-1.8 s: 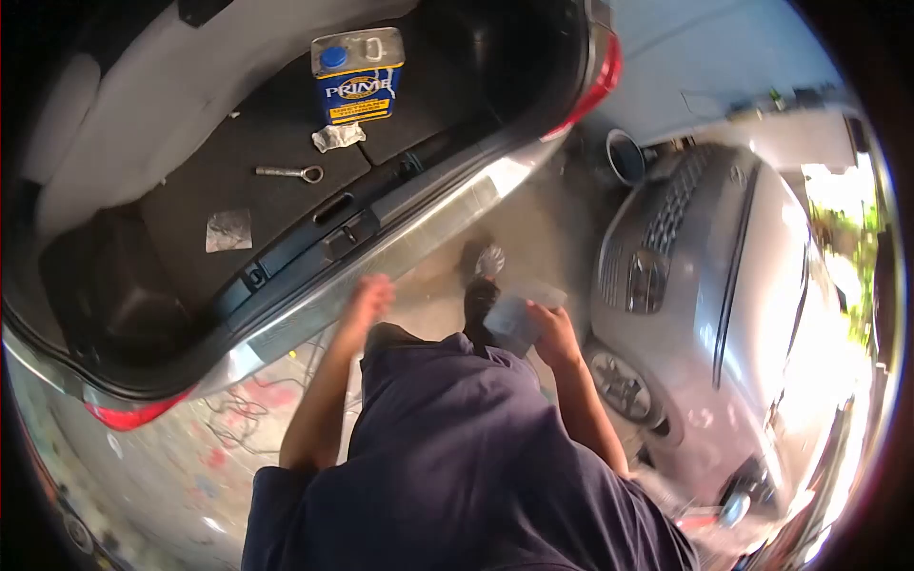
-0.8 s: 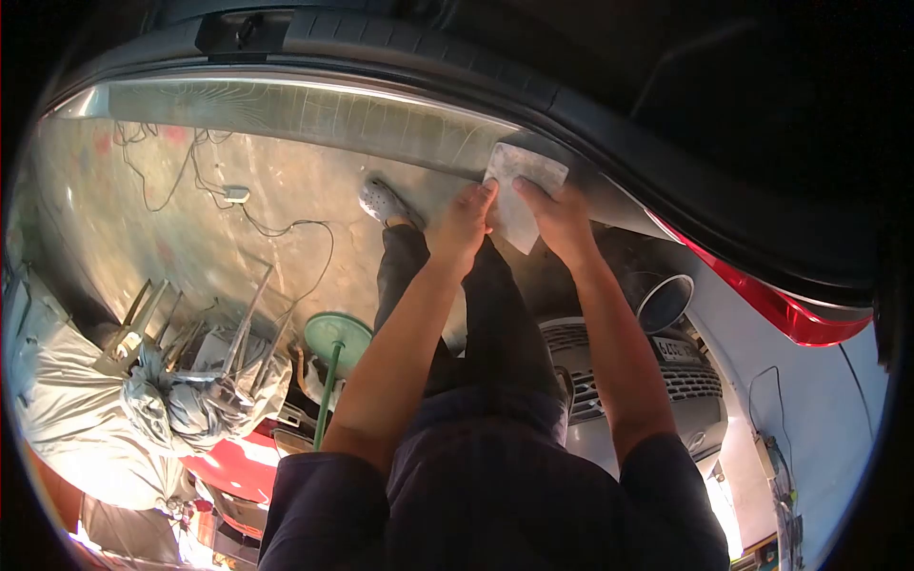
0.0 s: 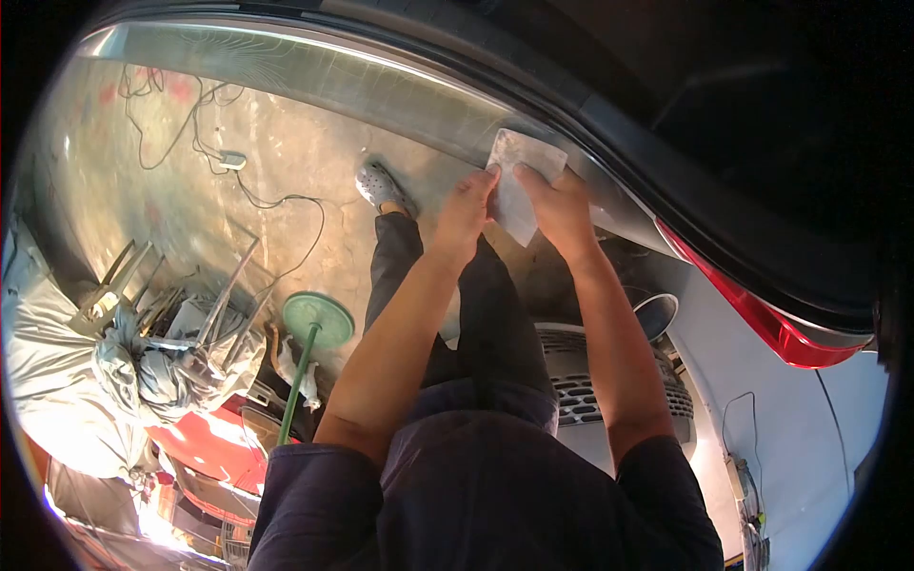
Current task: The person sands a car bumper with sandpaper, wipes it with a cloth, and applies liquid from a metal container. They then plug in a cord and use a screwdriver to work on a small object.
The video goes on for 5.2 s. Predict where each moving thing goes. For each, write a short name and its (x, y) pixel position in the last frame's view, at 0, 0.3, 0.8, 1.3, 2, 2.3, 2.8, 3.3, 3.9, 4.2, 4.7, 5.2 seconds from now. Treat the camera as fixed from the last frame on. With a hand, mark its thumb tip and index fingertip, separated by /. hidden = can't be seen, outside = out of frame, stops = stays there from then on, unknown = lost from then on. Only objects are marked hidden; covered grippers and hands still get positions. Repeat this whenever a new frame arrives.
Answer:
shiny rectangular metal scraper: (523, 183) (517, 183) (551, 193) (538, 184) (486, 152) (417, 125) (359, 107) (358, 100) (429, 93) (376, 95) (360, 88) (312, 81)
left hand: (492, 169)/(499, 188) (488, 171)/(494, 189) (523, 177)/(533, 194) (508, 171)/(519, 187) (455, 147)/(465, 168) (392, 120)/(406, 140) (331, 109)/(349, 124) (336, 106)/(357, 120) (396, 205)/(398, 194) (387, 339)/(390, 336) (440, 352)/(442, 349) (449, 358)/(446, 357)
right hand: (518, 170)/(515, 164) (514, 173)/(515, 163) (550, 185)/(546, 177) (531, 170)/(530, 164) (476, 143)/(481, 136) (398, 105)/(413, 106) (342, 95)/(359, 89) (336, 91)/(354, 89) (416, 96)/(427, 80) (370, 96)/(381, 72) (343, 83)/(346, 63) (297, 79)/(296, 55)

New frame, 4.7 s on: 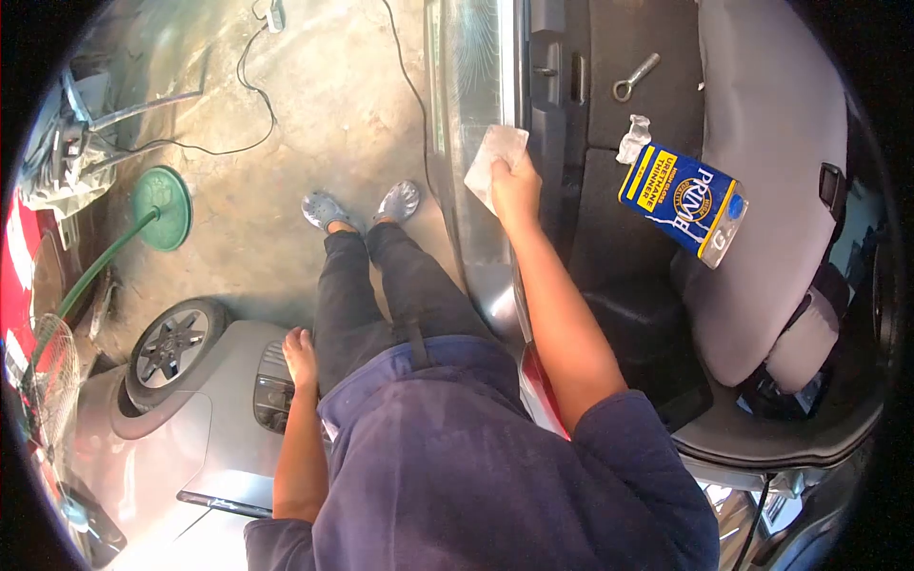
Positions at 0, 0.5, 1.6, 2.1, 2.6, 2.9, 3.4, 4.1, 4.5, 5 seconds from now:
shiny rectangular metal scraper: (496, 164) (486, 127) (493, 124) (500, 101) (485, 47) (490, 38) (495, 47) (487, 22) outside (493, 23)
left hand: (303, 332)/(300, 330) (304, 341)/(296, 338) (306, 334)/(296, 327) (295, 316)/(285, 309) (269, 288)/(260, 282) (241, 233)/(236, 229) (220, 185)/(215, 182) (225, 181)/(223, 178) (233, 177)/(231, 178) (235, 156)/(233, 160)
right hand: (499, 155)/(504, 143) (491, 121)/(499, 104) (497, 117)/(505, 103) (506, 92)/(510, 78) (495, 46)/(503, 36) (494, 28)/(503, 23) (498, 36)/(504, 32) (488, 12)/(494, 11) outside (494, 15)/(493, 16)

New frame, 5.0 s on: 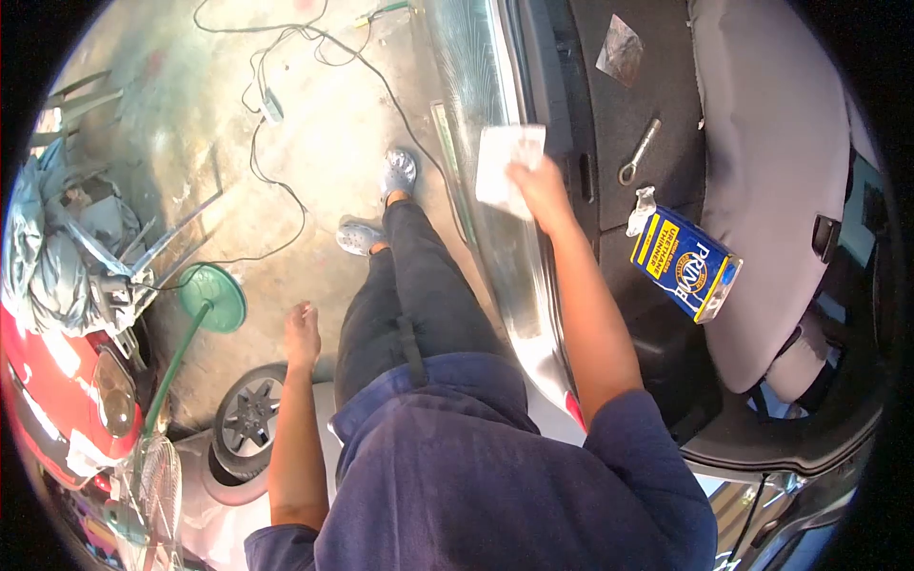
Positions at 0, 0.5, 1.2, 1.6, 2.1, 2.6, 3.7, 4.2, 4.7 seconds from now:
shiny rectangular metal scraper: (508, 168) (498, 278) (407, 352) (409, 373) (402, 390) (398, 408) (405, 414) (425, 407) (413, 413)
crumpled white rag: (641, 211) (641, 211) (599, 247) (499, 231) (505, 278) (516, 318) (526, 335) (518, 318) (517, 287)
left hand: (310, 309)/(305, 305) (461, 273)/(461, 261) (394, 359)/(395, 352) (399, 384)/(397, 378) (391, 399)/(390, 400) (389, 415)/(389, 410) (395, 422)/(395, 419) (416, 414)/(415, 410) (403, 420)/(403, 416)
right hand: (509, 165)/(506, 154) (507, 280)/(493, 267) (616, 249)/(620, 237) (506, 239)/(508, 229) (509, 281)/(513, 273) (515, 324)/(521, 313) (526, 335)/(529, 331) (521, 321)/(524, 313) (520, 291)/(524, 282)

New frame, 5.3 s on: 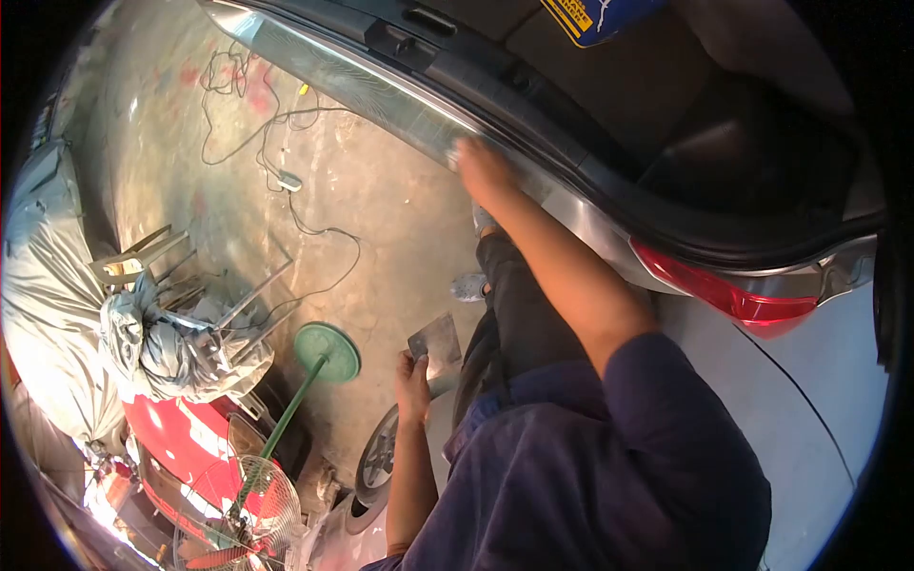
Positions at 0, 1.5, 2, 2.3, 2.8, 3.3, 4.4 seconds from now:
shiny rectangular metal scraper: (434, 347) (533, 216) (542, 205) (535, 200) (505, 181) (510, 173) (494, 167)
crumpled white rag: (456, 156) (502, 5) stops
left hand: (424, 357)/(424, 353) (518, 216)/(519, 217) (520, 204)/(522, 222) (513, 200)/(516, 216) (489, 183)/(493, 201) (498, 180)/(505, 200) (489, 179)/(498, 203)
right hand: (463, 158)/(463, 148) (526, 203)/(524, 201) (535, 194)/(535, 190) (526, 186)/(527, 181) (497, 167)/(501, 157) (497, 161)/(501, 151) (479, 156)/(484, 147)

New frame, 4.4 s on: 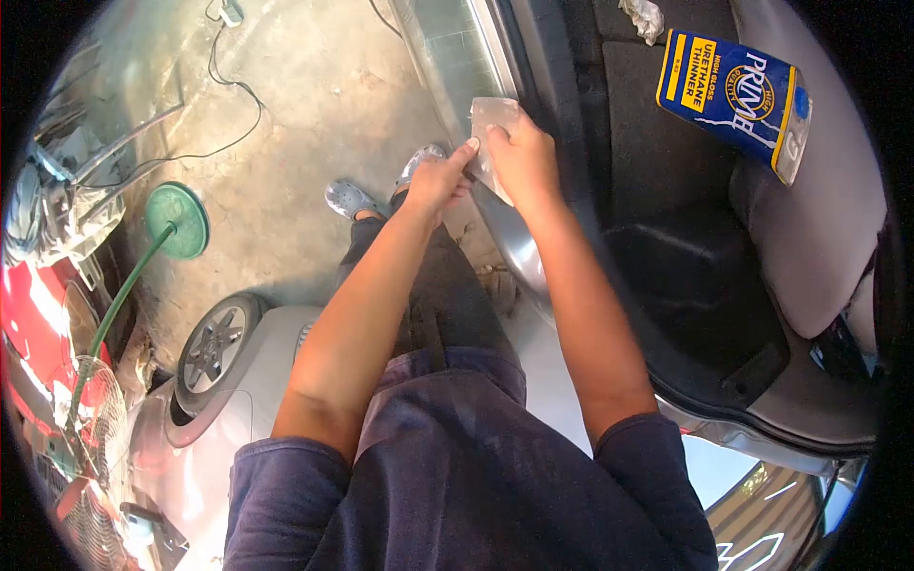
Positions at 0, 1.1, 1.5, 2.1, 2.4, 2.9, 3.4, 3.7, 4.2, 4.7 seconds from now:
shiny rectangular metal scraper: (493, 143) (491, 141) (504, 144) (480, 113) (459, 87) (499, 113) (470, 86) (461, 79) (411, 89) (365, 213)
left hand: (475, 148)/(463, 174) (470, 179)/(484, 138) (478, 176)/(492, 136) (456, 155)/(469, 107) (447, 128)/(451, 86) (476, 153)/(488, 111) (460, 135)/(466, 90) (455, 126)/(456, 79) (396, 130)/(394, 88) (340, 162)/(351, 162)
right hand: (495, 127)/(501, 117) (492, 132)/(497, 120) (499, 121)/(505, 112) (484, 103)/(490, 91) (460, 79)/(468, 68) (502, 101)/(505, 93) (474, 80)/(479, 67) (464, 70)/(469, 56) (418, 71)/(425, 72) (391, 190)/(386, 181)

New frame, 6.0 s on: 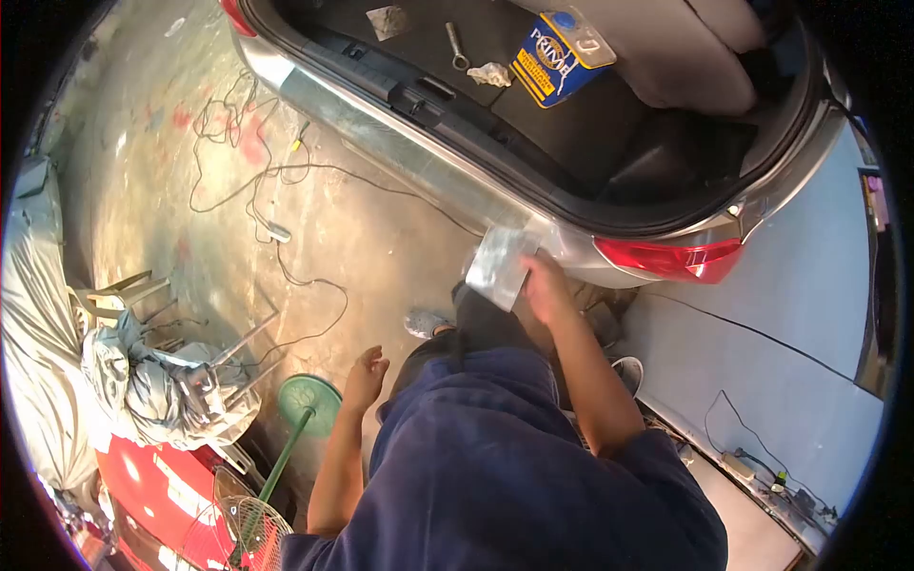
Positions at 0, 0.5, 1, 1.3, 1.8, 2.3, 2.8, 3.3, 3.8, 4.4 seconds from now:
shiny rectangular metal scraper: (501, 267) (568, 128) (568, 130) (567, 131) (566, 132) (566, 132) (566, 132) (566, 132) (566, 132) hidden
crumpled white rag: (490, 74) (490, 74) (487, 75) (472, 72) (391, 170) (341, 246) (333, 205) (287, 234) (278, 293) (281, 295)
blue and yellow thinner can: (561, 60) (561, 60) (561, 60) (561, 60) (561, 60) (551, 45) (547, 32) (359, 171) (327, 223) (328, 222)
left hand: (386, 361)/(379, 347) (661, 128)/(660, 70) (505, 54)/(495, 27) (421, 145)/(409, 132) (381, 168)/(378, 170) (339, 253)/(337, 243) (332, 214)/(327, 197) (282, 251)/(286, 222) (272, 314)/(276, 281) (273, 317)/(280, 285)
right hand: (525, 254)/(516, 246) (549, 138)/(554, 135) (495, 76)/(494, 70) (491, 64)/(494, 60) (565, 69)/(602, 50) (551, 42)/(602, 23) (548, 22)/outside (348, 215)/(261, 154) (295, 317)/(205, 320) (294, 335)/(209, 344)

